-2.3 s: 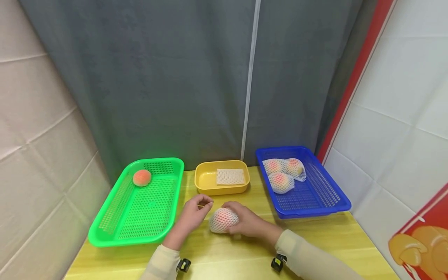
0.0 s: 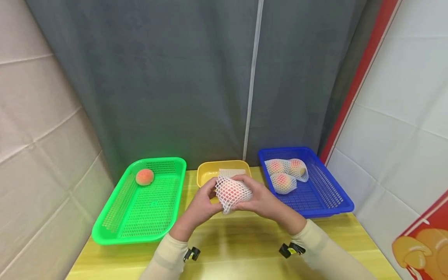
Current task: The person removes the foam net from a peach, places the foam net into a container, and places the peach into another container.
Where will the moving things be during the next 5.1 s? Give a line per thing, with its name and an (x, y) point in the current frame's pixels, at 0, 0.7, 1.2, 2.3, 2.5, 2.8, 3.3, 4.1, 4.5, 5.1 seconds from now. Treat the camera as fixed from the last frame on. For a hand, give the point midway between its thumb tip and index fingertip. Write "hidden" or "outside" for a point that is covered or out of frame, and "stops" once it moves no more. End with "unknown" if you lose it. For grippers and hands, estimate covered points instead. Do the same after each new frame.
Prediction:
pink-orange peach: (230, 192) (221, 194) (220, 194) (212, 192) (211, 192) (211, 192) (209, 192) (210, 191) (208, 190) (194, 185)
white foam net: (232, 193) (234, 195) (241, 195) (231, 166) (230, 167) (229, 170) (226, 176) (226, 177) (226, 177) (232, 178)
left hand: (228, 194) (223, 193) (222, 193) (213, 190) (213, 190) (212, 190) (211, 190) (210, 189) (209, 189) (196, 182)
right hand: (230, 196) (241, 200) (244, 199) (237, 165) (236, 165) (235, 169) (230, 182) (232, 185) (232, 183) (235, 188)

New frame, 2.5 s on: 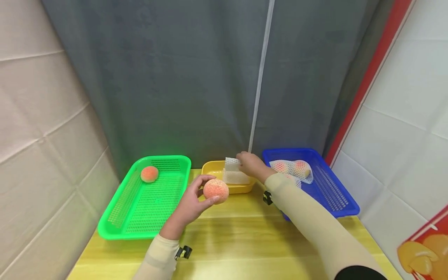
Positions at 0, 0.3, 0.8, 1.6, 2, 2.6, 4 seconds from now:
pink-orange peach: (216, 191) (215, 191) (213, 189) (215, 188) (213, 188) (200, 182) (161, 158)
white foam net: (234, 166) (234, 169) (230, 175) (230, 176) (231, 177) (237, 177) (237, 177)
left hand: (217, 189) (217, 189) (215, 189) (215, 188) (214, 188) (200, 180) (158, 156)
right hand: (240, 165) (239, 169) (234, 182) (235, 185) (236, 183) (239, 188) (246, 224)

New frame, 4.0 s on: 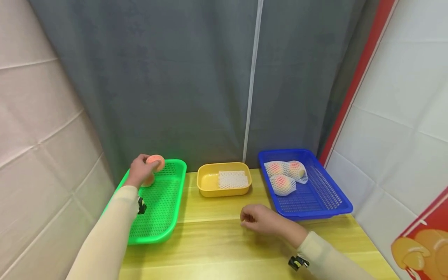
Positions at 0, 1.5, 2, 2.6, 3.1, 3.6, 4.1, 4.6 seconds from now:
pink-orange peach: (155, 163) (163, 176) stops
left hand: (154, 160) (159, 173) (160, 175) (164, 165) (196, 174) (217, 200) (222, 212) (241, 208)
right hand: (242, 226) (239, 241) (237, 242) (238, 236) (240, 226) (241, 222) (241, 223) (257, 209)

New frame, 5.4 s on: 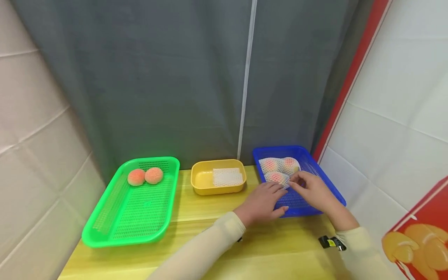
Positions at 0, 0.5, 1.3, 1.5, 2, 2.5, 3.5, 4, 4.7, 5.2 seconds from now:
yellow-pink peach: (277, 180) (277, 180) (273, 179) (273, 181) (273, 181) (275, 176) (249, 186) (230, 196) (224, 209) (219, 219)
white foam net: (278, 180) (278, 180) (273, 180) (272, 182) (272, 182) (276, 177) (248, 186) (229, 197) (223, 209) (217, 220)
left hand: (289, 200) (295, 203) (294, 207) (293, 209) (292, 210) (292, 210) (227, 192) (207, 191) (206, 194) (207, 197)
right hand: (290, 185) (284, 177) (270, 183) (268, 184) (268, 185) (274, 177) (245, 189) (227, 200) (221, 211) (216, 222)

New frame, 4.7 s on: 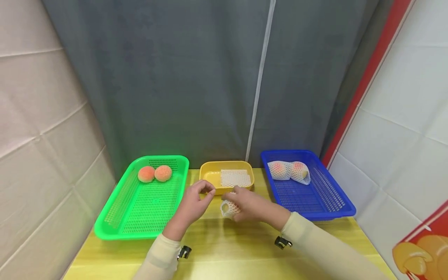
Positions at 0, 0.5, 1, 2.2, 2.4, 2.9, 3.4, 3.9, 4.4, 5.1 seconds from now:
yellow-pink peach: (232, 208) (226, 219) (223, 220) (228, 216) (228, 216) (229, 216) (228, 216) (229, 210) (237, 197) (237, 202)
white foam net: (230, 209) (224, 220) (222, 220) (228, 217) (228, 217) (228, 217) (227, 217) (228, 211) (234, 198) (236, 202)
left hand: (215, 193) (216, 196) (218, 198) (218, 203) (217, 204) (218, 208) (217, 208) (216, 205) (218, 204) (223, 201)
right hand: (228, 211) (223, 221) (219, 219) (237, 210) (235, 211) (228, 215) (226, 217) (227, 213) (235, 201) (235, 205)

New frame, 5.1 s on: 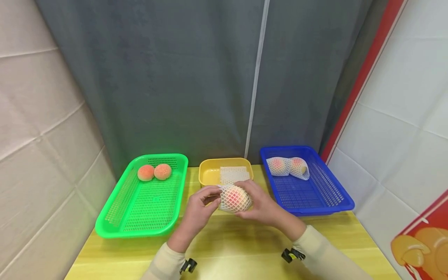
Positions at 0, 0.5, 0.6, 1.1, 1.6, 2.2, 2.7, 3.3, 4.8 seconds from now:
yellow-pink peach: (236, 198) (234, 201) (233, 203) (232, 203) (227, 202) (219, 201) (217, 202) (214, 201) (213, 201)
white foam net: (234, 198) (233, 202) (232, 204) (232, 204) (232, 202) (240, 201) (241, 204) (235, 187) (228, 174)
left hand: (222, 197) (226, 205) (227, 206) (228, 206) (225, 205) (222, 201) (219, 201) (216, 201) (215, 200)
right hand: (234, 201) (231, 205) (231, 207) (230, 208) (233, 207) (243, 205) (247, 205) (245, 186) (231, 174)

